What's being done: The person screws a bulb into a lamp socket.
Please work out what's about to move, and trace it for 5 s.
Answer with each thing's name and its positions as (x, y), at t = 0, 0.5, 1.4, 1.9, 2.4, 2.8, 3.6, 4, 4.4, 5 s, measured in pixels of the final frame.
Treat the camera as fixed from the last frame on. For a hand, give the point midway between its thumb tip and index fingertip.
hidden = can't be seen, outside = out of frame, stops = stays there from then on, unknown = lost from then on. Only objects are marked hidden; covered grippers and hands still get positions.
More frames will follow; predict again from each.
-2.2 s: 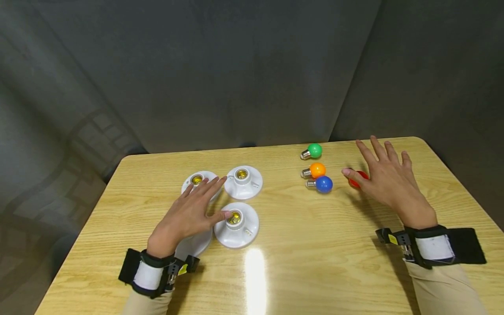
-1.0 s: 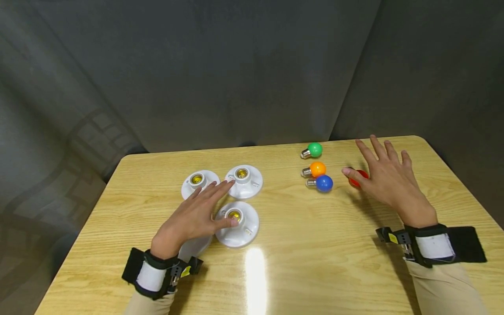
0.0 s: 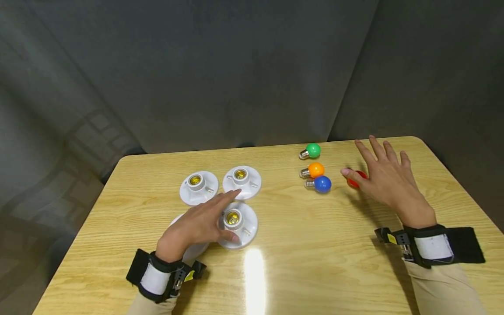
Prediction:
white lamp socket: (235, 225) (235, 225) (236, 224) (236, 224) (240, 225) (245, 226) (248, 225) stops
left hand: (241, 216) (243, 223) (240, 224) (240, 224) (244, 225) (249, 226) (252, 225) stops

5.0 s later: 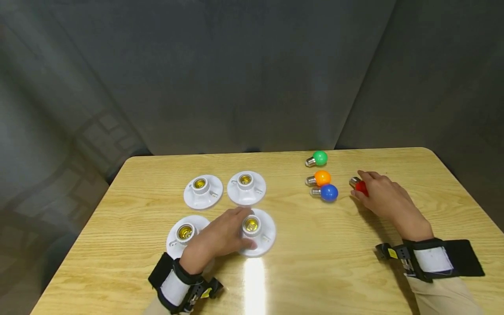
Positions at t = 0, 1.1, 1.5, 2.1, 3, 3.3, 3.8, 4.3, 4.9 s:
white lamp socket: (254, 231) (256, 231) (259, 231) (267, 232) (274, 233) stops
left hand: (257, 232) (259, 231) (262, 235) (270, 236) (275, 229) (276, 230) stops

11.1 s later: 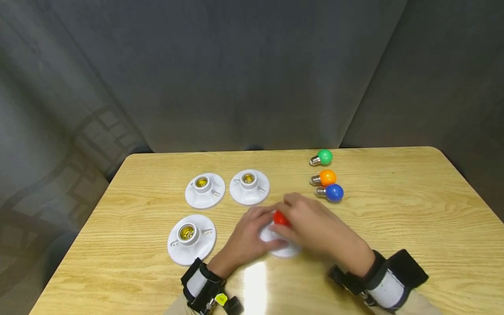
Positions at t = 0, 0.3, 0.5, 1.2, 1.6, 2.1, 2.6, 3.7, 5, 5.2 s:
white lamp socket: (281, 233) (281, 234) (281, 234) (282, 233) (282, 233) (281, 234) (281, 233) (281, 233) (296, 235) (301, 236)
red light bulb: (282, 219) (282, 217) (281, 217) (283, 222) (281, 219) (282, 217) (283, 220) (281, 218) (298, 222) (304, 222)
right hand: (279, 224) (279, 224) (277, 224) (285, 223) (280, 223) (280, 222) (279, 221) (277, 220) (297, 228) (304, 231)

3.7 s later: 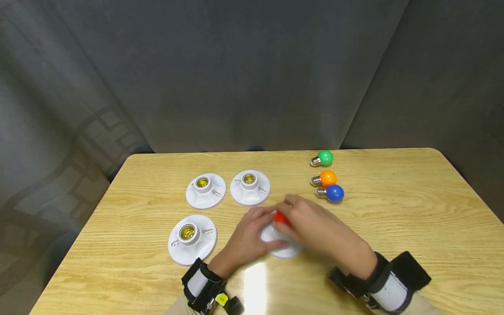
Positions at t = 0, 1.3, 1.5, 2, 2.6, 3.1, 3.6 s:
white lamp socket: (281, 234) (296, 235) (302, 236) (319, 236) (361, 235) (380, 221) (382, 202)
red light bulb: (282, 219) (299, 223) (304, 223) (324, 223) (371, 222) (392, 207) (393, 187)
left hand: (288, 230) (287, 233) (288, 234) (287, 233) (286, 229) (287, 226) (259, 215)
right hand: (278, 220) (298, 228) (304, 231) (325, 231) (367, 228) (389, 211) (392, 189)

